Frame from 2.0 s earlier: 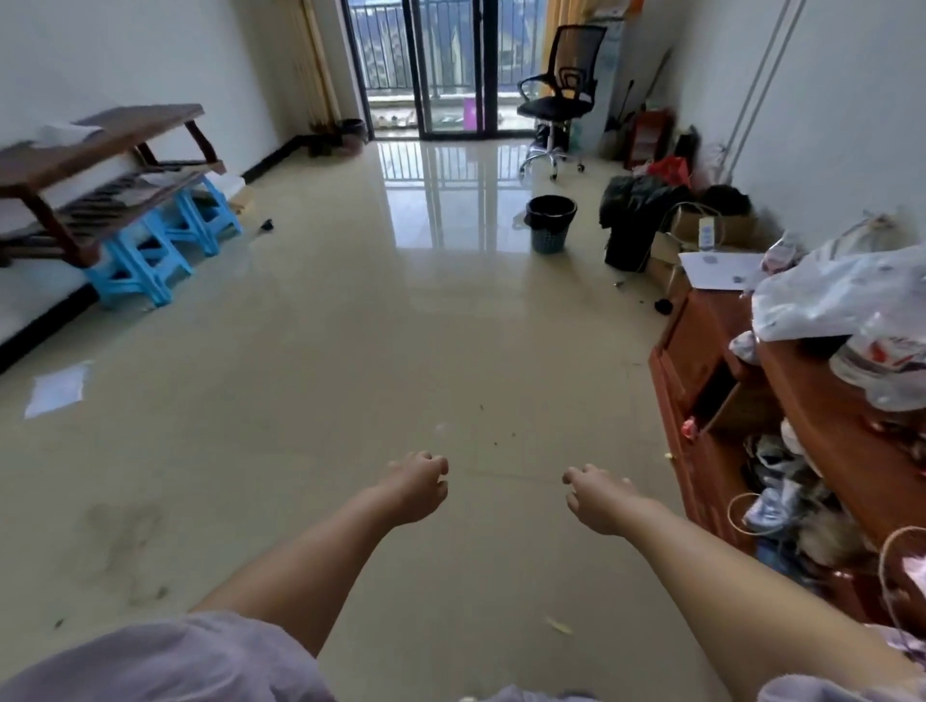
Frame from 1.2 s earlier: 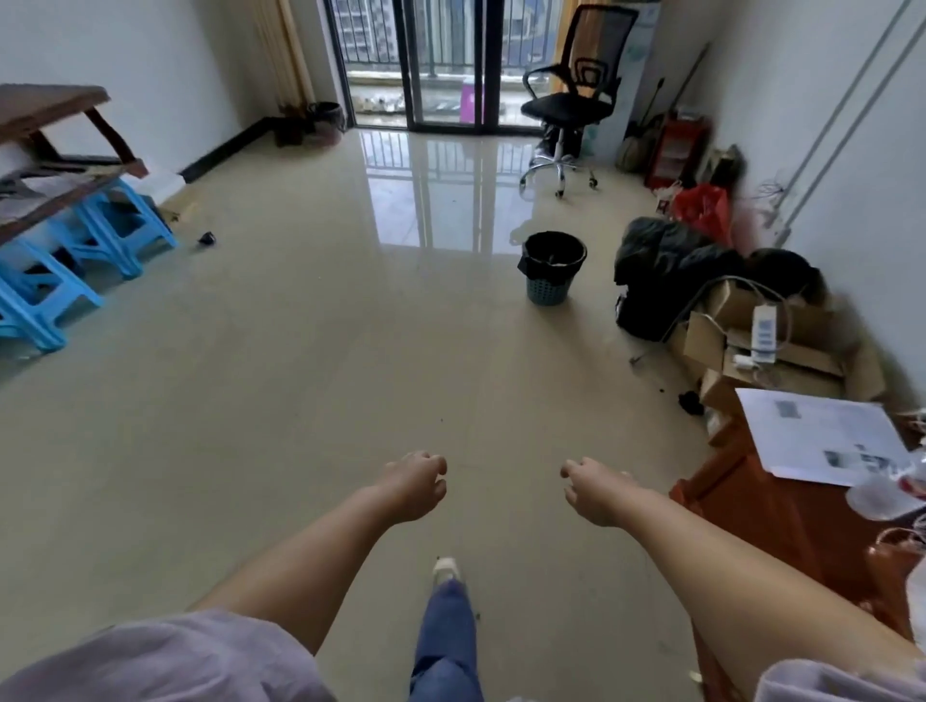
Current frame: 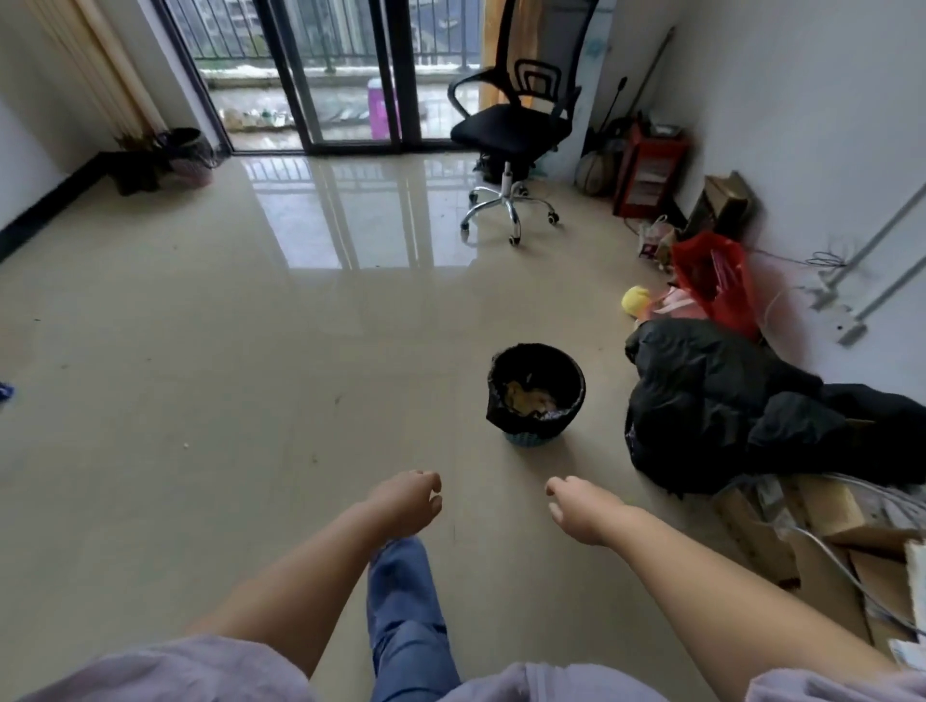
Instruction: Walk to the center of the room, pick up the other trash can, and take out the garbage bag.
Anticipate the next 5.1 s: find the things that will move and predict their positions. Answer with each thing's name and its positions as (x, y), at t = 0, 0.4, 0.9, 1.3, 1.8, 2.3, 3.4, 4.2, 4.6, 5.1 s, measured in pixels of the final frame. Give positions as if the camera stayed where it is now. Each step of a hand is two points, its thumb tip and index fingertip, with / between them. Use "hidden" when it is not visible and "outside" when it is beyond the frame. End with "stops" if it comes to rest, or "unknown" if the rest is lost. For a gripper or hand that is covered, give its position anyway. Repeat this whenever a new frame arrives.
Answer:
teal plastic lattice trash can: (532, 421) (532, 421) (532, 421) (537, 398) (517, 361) (497, 354) (471, 349) stops
black garbage bag with food scraps: (535, 389) (535, 389) (535, 389) (530, 387) (515, 360) (503, 349) (488, 347) (487, 358) (487, 360) (494, 362)
left hand: (440, 493)/(438, 485) (421, 337)/(423, 340) (480, 354)/(480, 358) (496, 376)/(488, 377) (486, 351)/(487, 355) (477, 347)/(481, 353) (491, 343)/(492, 344) (493, 342)/(499, 346) (480, 326)/(481, 339) (475, 337)/(479, 330)
right hand: (550, 499)/(551, 491) (503, 368)/(505, 373) (547, 383)/(547, 389) (563, 406)/(576, 417) (554, 367)/(560, 371) (545, 361)/(531, 367) (480, 355)/(490, 344) (490, 351)/(488, 345) (500, 349)/(490, 346) (522, 358)/(515, 359)

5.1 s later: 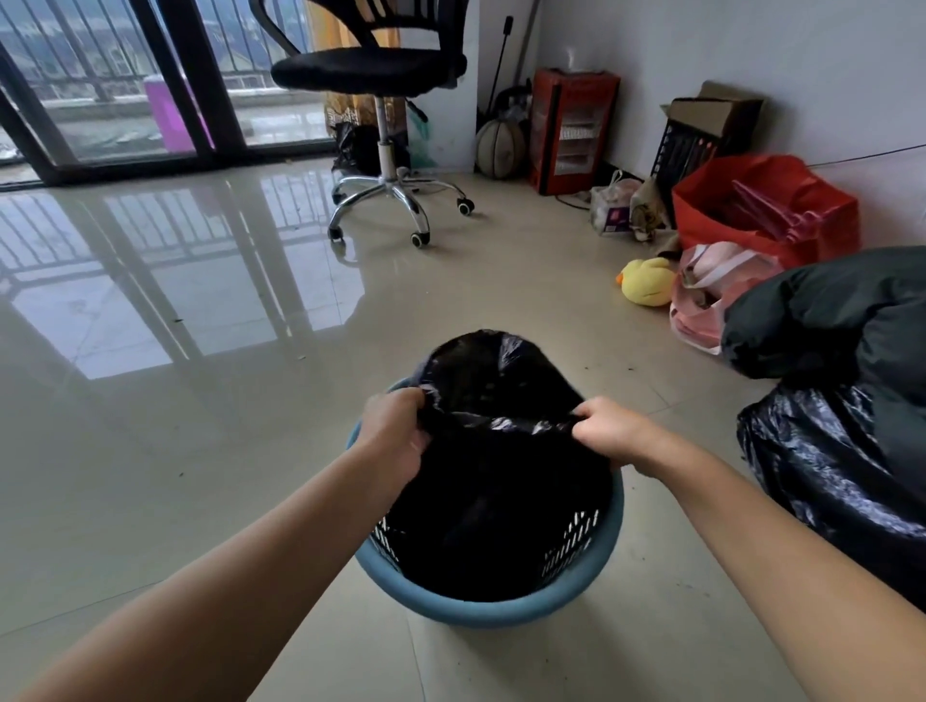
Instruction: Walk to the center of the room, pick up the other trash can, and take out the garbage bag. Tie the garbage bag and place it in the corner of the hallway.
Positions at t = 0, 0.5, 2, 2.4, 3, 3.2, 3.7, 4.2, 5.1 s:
teal plastic lattice trash can: (489, 518) (489, 518) (405, 390) stops
black garbage bag with food scraps: (495, 470) (473, 509) (531, 547) (524, 554) (527, 519) (531, 517) (532, 520) (515, 520) (509, 545)
left hand: (423, 411)/(432, 387) (488, 451)/(527, 453) (363, 405)/(371, 415) (525, 475)/(529, 434) (507, 466)/(514, 428) (481, 520)/(484, 438) (462, 526)/(459, 519) (483, 368)/(486, 371) (495, 314)/(509, 339)
right hand: (579, 436)/(557, 444) (505, 473)/(469, 458) (544, 446)/(526, 431) (525, 426)/(519, 431) (601, 327)/(605, 342) (611, 322)/(602, 336) (614, 317)/(611, 332) (562, 348)/(548, 326) (513, 425)/(501, 372)

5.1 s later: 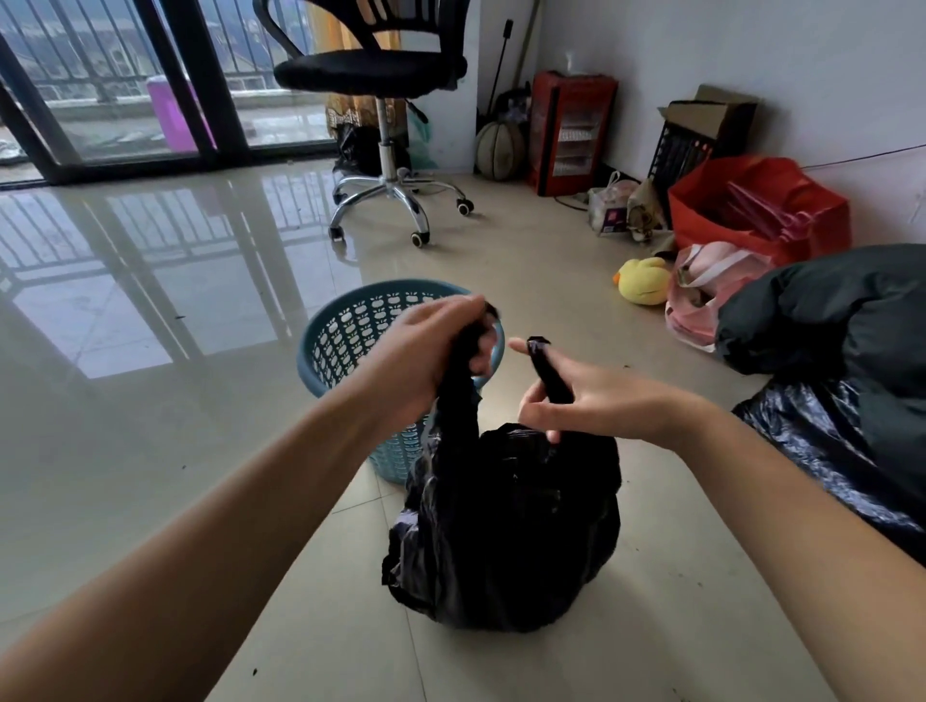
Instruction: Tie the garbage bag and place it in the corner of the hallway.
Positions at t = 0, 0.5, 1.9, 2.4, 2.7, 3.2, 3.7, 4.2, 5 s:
black garbage bag with food scraps: (503, 521) (505, 530) (503, 539) (498, 536) (497, 533) (507, 547) (489, 559) (490, 575) (493, 554)
left hand: (491, 302)/(504, 325) (508, 376)/(541, 350) (514, 403)/(527, 410) (468, 384)/(477, 387) (489, 388)/(507, 394) (440, 429)/(403, 455) (372, 457)/(333, 475) (485, 437)/(515, 411) (514, 486)/(488, 509)
right hand: (508, 408)/(497, 360) (519, 350)/(515, 399) (516, 408)/(514, 396) (533, 380)/(530, 417) (519, 381)/(513, 389) (645, 461)/(639, 467) (634, 503)/(617, 507) (493, 474)/(500, 480) (521, 496)/(529, 513)

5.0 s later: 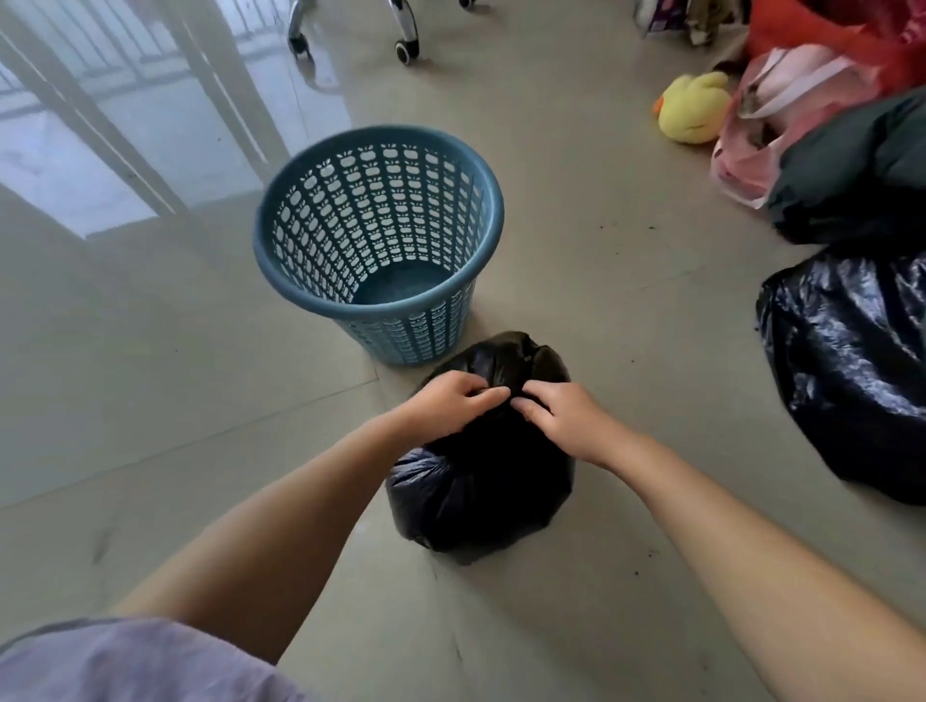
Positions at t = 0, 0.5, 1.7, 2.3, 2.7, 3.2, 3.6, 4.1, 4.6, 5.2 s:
black garbage bag with food scraps: (482, 456) (695, 612) hidden hidden hidden hidden hidden hidden hidden hidden
left hand: (507, 390)/(479, 413) (677, 454)/(608, 490) unknown
right hand: (513, 400)/(522, 415) (727, 470)/(719, 482) unknown

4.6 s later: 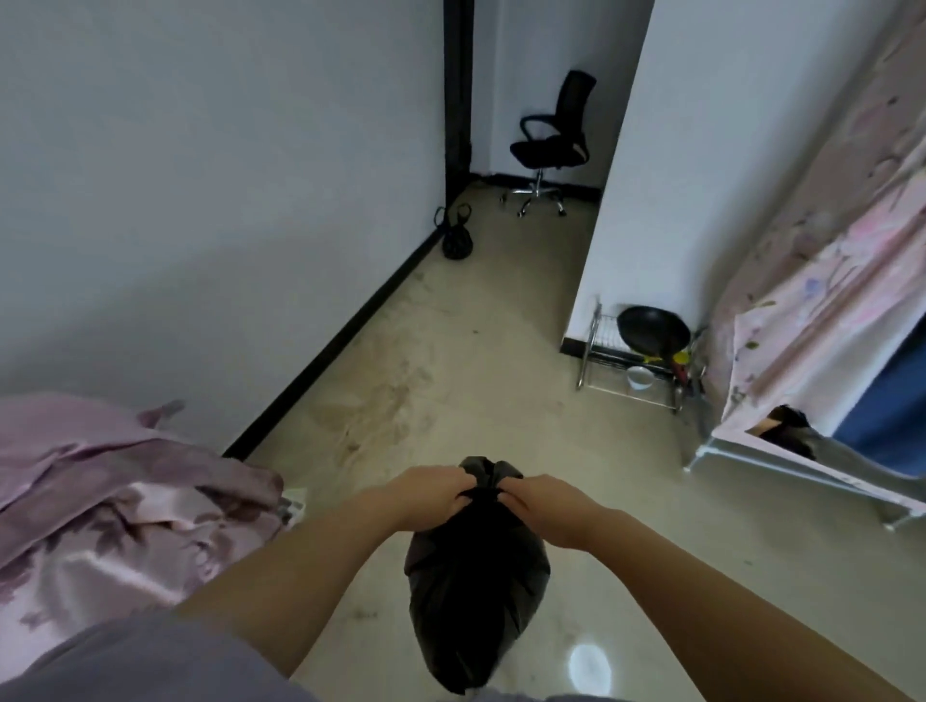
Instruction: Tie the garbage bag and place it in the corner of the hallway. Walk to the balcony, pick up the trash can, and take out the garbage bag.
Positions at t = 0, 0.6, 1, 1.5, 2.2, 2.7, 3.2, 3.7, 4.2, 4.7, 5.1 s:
black garbage bag with food scraps: (476, 576) (470, 367) (485, 296) (505, 251) (477, 217) (460, 224) (443, 256) (438, 271) stops
left hand: (469, 496)/(460, 502) (472, 274)/(469, 280) (486, 216)/(482, 220) (501, 182)/(496, 187) (468, 158)/(468, 164) (449, 166)/(451, 171) (413, 189)/(414, 190) (403, 189)/(399, 194) (423, 179)/(421, 182) (433, 155)/(428, 161) (438, 176)/(433, 184)
right hand: (500, 493)/(509, 505) (488, 271)/(493, 281) (501, 212)/(505, 221) (511, 174)/(516, 183) (477, 150)/(481, 158) (457, 163)/(459, 169) (436, 212)/(440, 217) (436, 231)/(440, 235) (437, 182)/(433, 184) (438, 154)/(432, 157) (431, 166)/(425, 173)

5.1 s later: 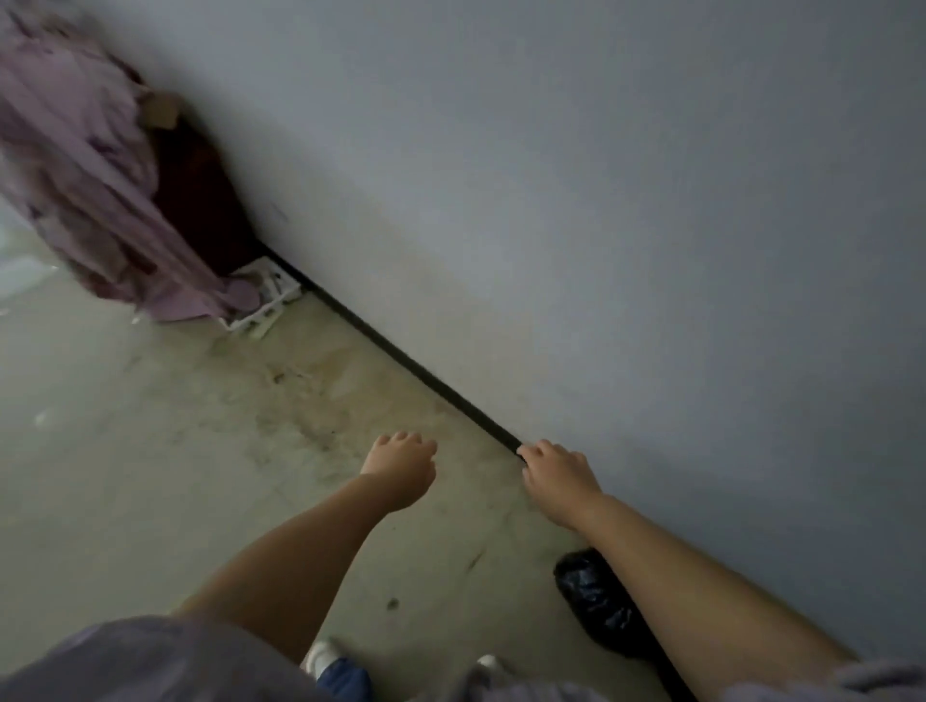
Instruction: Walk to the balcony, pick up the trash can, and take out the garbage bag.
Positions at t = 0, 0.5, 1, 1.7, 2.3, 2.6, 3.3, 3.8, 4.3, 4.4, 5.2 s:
left hand: (432, 457)/(431, 448) (42, 523)/(47, 521) outside outside outside outside outside outside outside outside outside
right hand: (527, 463)/(522, 451) (160, 479)/(176, 477) (9, 392)/(26, 391) outside outside outside outside outside outside outside outside

